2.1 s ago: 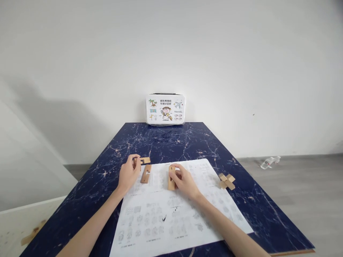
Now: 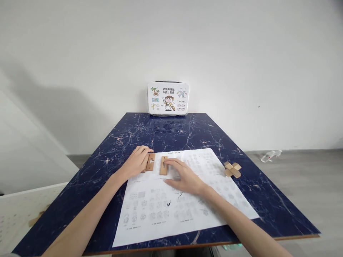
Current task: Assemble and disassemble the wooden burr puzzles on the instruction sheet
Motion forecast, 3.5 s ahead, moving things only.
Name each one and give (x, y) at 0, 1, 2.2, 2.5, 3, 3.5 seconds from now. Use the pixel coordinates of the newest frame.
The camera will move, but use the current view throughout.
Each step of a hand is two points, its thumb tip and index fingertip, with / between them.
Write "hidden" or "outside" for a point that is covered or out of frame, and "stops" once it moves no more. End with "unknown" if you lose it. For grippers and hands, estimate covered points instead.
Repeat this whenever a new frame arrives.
darker notched wooden puzzle piece: (151, 162) (146, 162) (141, 161) stops
light slotted wooden puzzle piece: (164, 166) (152, 160) (147, 157) stops
assembled wooden cross burr puzzle: (232, 170) (232, 170) (173, 160) (171, 161) (169, 161) (168, 164)
left hand: (148, 156)/(154, 153) (156, 164)/(155, 154) (165, 160)/(166, 161) (167, 162)/(165, 165) (172, 174)/(168, 153) (173, 176)/(169, 158)
right hand: (167, 181)/(163, 165) (188, 169)/(182, 163) (175, 165)/(172, 158) (173, 166)/(171, 158) (174, 164)/(175, 163) (173, 165)/(174, 165)

